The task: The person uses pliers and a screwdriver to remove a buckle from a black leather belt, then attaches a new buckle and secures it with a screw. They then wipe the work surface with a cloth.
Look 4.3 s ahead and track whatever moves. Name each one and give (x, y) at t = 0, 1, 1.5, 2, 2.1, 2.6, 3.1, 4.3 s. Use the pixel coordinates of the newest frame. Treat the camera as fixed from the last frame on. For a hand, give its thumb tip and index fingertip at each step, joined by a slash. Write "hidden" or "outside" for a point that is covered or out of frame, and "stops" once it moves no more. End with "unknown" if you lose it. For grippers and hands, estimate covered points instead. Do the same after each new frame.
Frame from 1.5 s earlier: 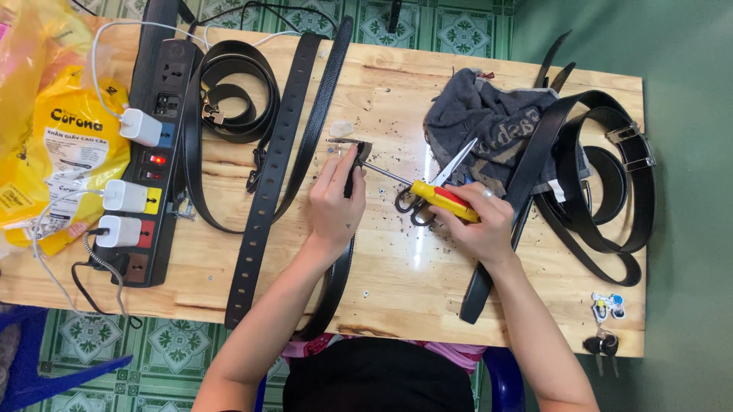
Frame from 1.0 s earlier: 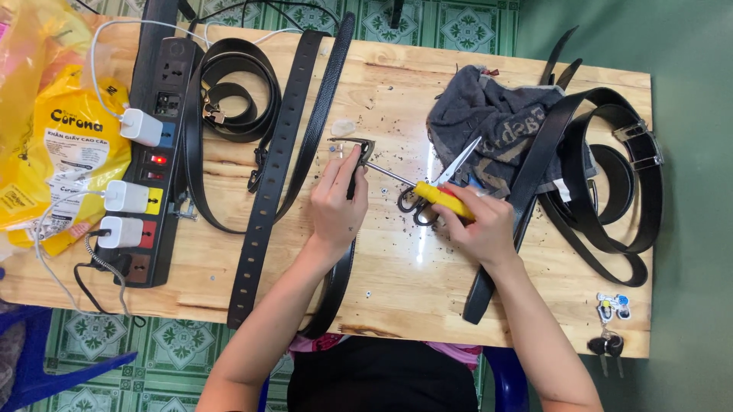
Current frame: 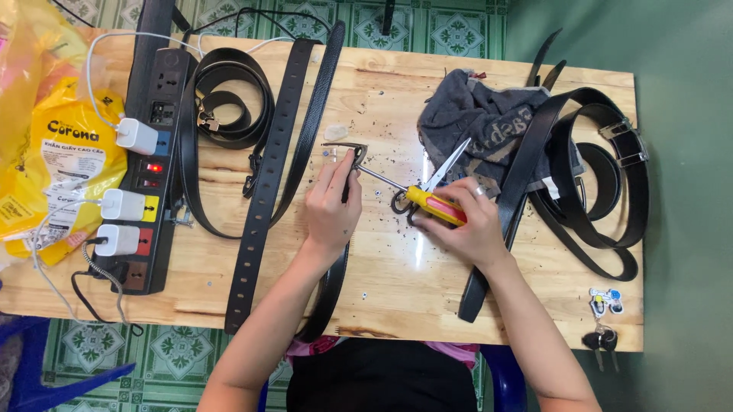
black leather belt with pin buckle: (338, 263) (336, 249) stops
left hand: (350, 171)/(352, 154) (357, 165)/(360, 162) (357, 162)/(358, 159) (363, 163)/(361, 162) (363, 165)/(359, 163) (364, 165)/(361, 160) (367, 164)/(366, 163) (366, 170)/(365, 170)
right hand: (420, 216)/(436, 191) (439, 205)/(448, 199) (433, 206)/(445, 189) (436, 211)/(436, 195) (424, 218)/(438, 188) (433, 212)/(442, 195) (438, 207)/(447, 193) (433, 215)/(433, 203)

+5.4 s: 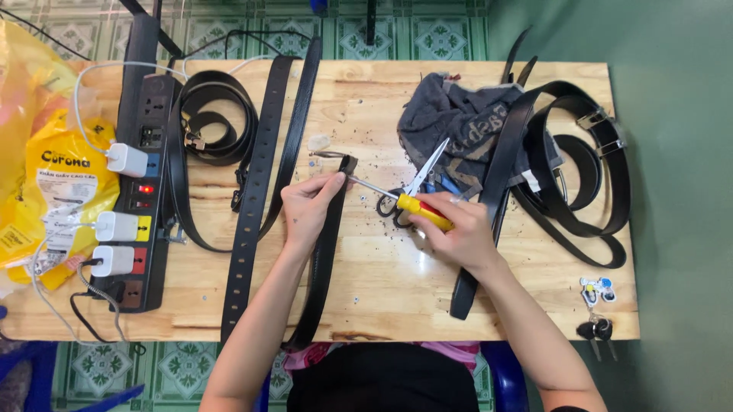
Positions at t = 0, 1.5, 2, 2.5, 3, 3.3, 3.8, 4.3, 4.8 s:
yellow and red screwdriver: (408, 203) (468, 154) (477, 158) (471, 156) (471, 156) (459, 158) stops
black leather belt with pin buckle: (322, 257) (342, 256) (346, 254) (338, 262) (338, 266) (337, 264) (335, 264) (328, 260) (337, 264)
left hand: (346, 177)/(345, 173) (360, 185)/(362, 165) (364, 185)/(366, 168) (363, 187)/(366, 175) (364, 188)/(366, 177) (364, 189)/(366, 176) (362, 189)/(364, 176) (344, 182)/(348, 168) (367, 200)/(375, 179)
right hand: (408, 216)/(414, 198) (452, 179)/(456, 167) (458, 193)/(449, 188) (552, 209)/(546, 207) (485, 229)/(488, 223) (459, 223)/(461, 209) (558, 182)/(558, 170) (547, 175)/(546, 145) (548, 163)/(545, 155)

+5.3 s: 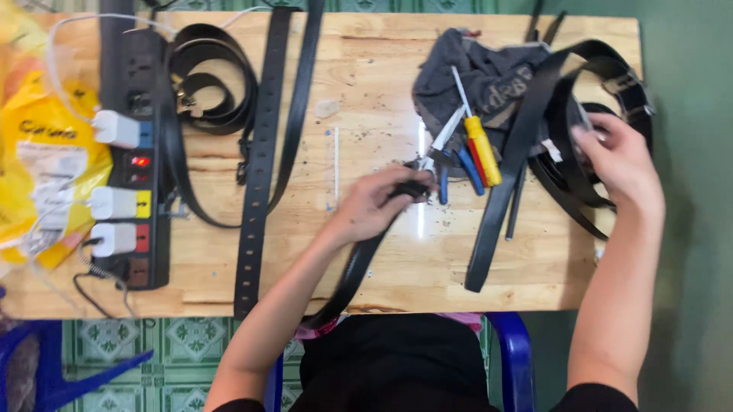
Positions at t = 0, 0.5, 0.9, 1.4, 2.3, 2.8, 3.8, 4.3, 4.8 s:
yellow and red screwdriver: (473, 126) (473, 126) (473, 126) (472, 128) (403, 179) (451, 199) (547, 252) stops
black leather belt with pin buckle: (360, 257) (357, 258) (353, 255) (349, 245) (348, 249) (340, 242) (368, 267) (336, 174) (232, 180)
left hand: (415, 195)/(428, 178) (394, 187)/(408, 167) (389, 174)/(395, 154) (386, 171)/(383, 135) (378, 174)/(369, 130) (365, 169)/(355, 120) (357, 294)/(312, 228) (250, 383)/(251, 399) outside/(116, 388)
right hand: (576, 130)/(577, 120) (585, 140)/(591, 121) (588, 179)/(575, 168) (468, 173)/(484, 150) (417, 220)/(425, 195) (450, 227)/(460, 207) (382, 257)/(381, 267) outside outside

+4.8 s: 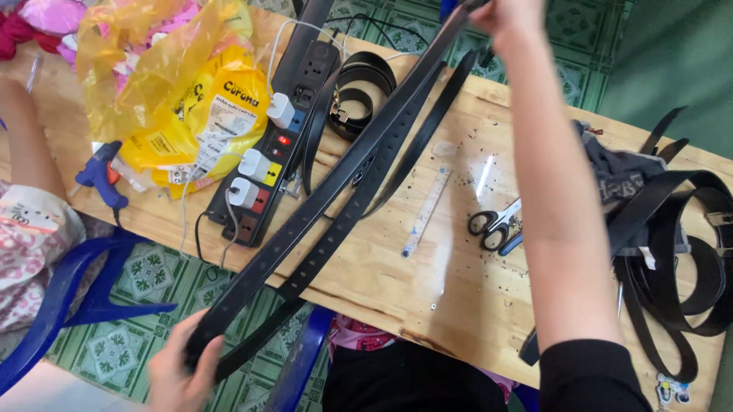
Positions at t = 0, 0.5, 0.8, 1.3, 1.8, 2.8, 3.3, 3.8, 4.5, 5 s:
black leather belt with pin buckle: (338, 177) (351, 166) (366, 152) stops
black-handled scissors: (503, 219) (503, 219) (503, 219) (503, 219) (503, 219) (500, 216) (495, 217) (491, 210) (545, 310) (499, 258)
blue-handled pliers: (536, 236) (536, 236) (536, 236) (536, 236) (536, 236) (531, 237) (561, 266) (562, 282) (565, 332) (497, 281)
small whitish translucent lump: (444, 149) (444, 149) (444, 149) (434, 141) (424, 132) stops
clear plastic ruler: (426, 212) (426, 212) (426, 212) (426, 212) (426, 212) (503, 255) (552, 282) (572, 280) (602, 324) (587, 313)
left hand: (216, 341)/(207, 312) (274, 310)/(253, 281) (292, 283)/(300, 292) (448, 164)/(461, 143) (432, 146)/(430, 130) (502, 230)/(497, 208) (487, 223)/(490, 219) (491, 221)/(499, 215) (580, 321)/(582, 308) (532, 280)/(523, 263)
right hand: outside (481, 62)/(480, 49) (555, 215)/(550, 209) (555, 324)/(534, 314) (566, 306)/(546, 307) (546, 255)/(568, 240) (584, 270)/(576, 273) (553, 277)/(564, 275) (576, 331)/(588, 323) (545, 340)/(583, 283)

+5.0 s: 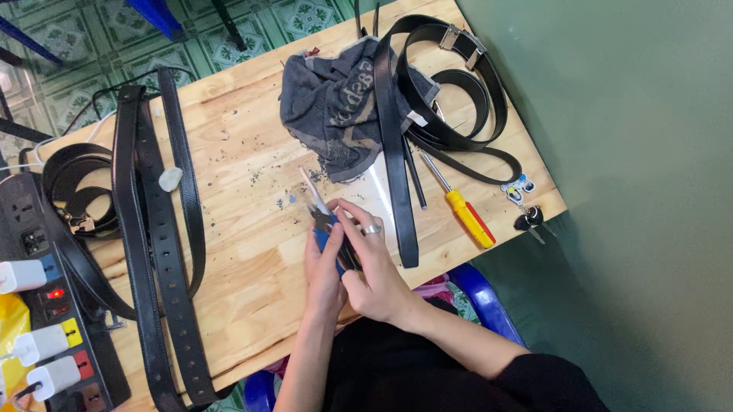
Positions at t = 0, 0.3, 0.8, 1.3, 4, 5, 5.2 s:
black-handled scissors: (325, 215) (301, 225) (317, 233) (312, 239) (269, 261) (257, 250) hidden
blue-handled pliers: (330, 238) (302, 237) (320, 244) (314, 249) (271, 269) (259, 259) hidden
dark gray printed cloth: (338, 109) (338, 109) (338, 109) (338, 109) (340, 85) (271, 119) (258, 236)
black belt with silver ratchet buckle: (403, 82) (402, 85) (403, 90) (429, 88) (434, 96) stops
clear plastic ruler: (331, 239) (305, 248) (305, 248) (305, 248) (305, 248) hidden hidden
left hand: (338, 220)/(330, 210) (304, 224)/(305, 217) (323, 235)/(323, 223) (318, 241)/(315, 228) (283, 266)/(274, 253) (268, 255)/(262, 243) (273, 246)/(262, 219)
right hand: (352, 271)/(334, 207) (389, 219)/(406, 209) (395, 222)/(408, 207) (459, 189)/(452, 151) (321, 2)/(346, 27) (285, 17)/(290, 31) (253, 226)/(244, 234)

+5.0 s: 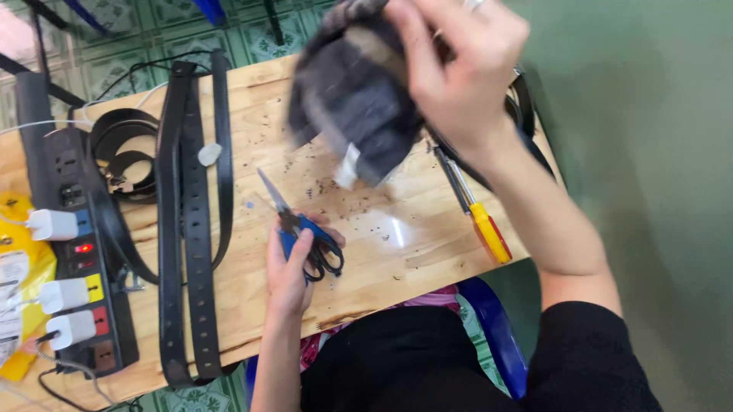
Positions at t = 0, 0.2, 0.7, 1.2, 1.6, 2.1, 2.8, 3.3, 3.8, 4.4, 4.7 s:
black-handled scissors: (298, 225) hidden hidden hidden (294, 222) (159, 151) (179, 167) (185, 167) (188, 165) stops
blue-handled pliers: (298, 235) hidden hidden hidden (281, 242) (174, 175) (192, 185) (197, 187) (202, 186) stops
dark gray printed cloth: (355, 97) (322, 205) (354, 244) (314, 244) (305, 239) (247, 146) (247, 169) (250, 170) (255, 173) stops
clear plastic ruler: hidden hidden hidden (290, 244) (413, 211) (467, 200) (455, 182) (460, 179) (435, 168) (452, 178) (455, 173)
left hand: (308, 232)/(302, 220) (308, 226)/(298, 200) (349, 266)/(365, 232) (297, 251)/(316, 220) (261, 268)/(272, 208) (223, 175)/(181, 137) (226, 182)/(195, 149) (225, 177)/(201, 150) (241, 191)/(207, 151) stops
right hand: (400, 4)/(397, 17) (324, 193)/(313, 200) (417, 193)/(416, 191) (377, 221)/(344, 226) (445, 212)/(435, 212) (462, 242)/(451, 202) (449, 221)/(457, 187) (458, 214)/(459, 184) (435, 195)/(426, 166) (456, 213)/(452, 183) (448, 206)/(453, 177)

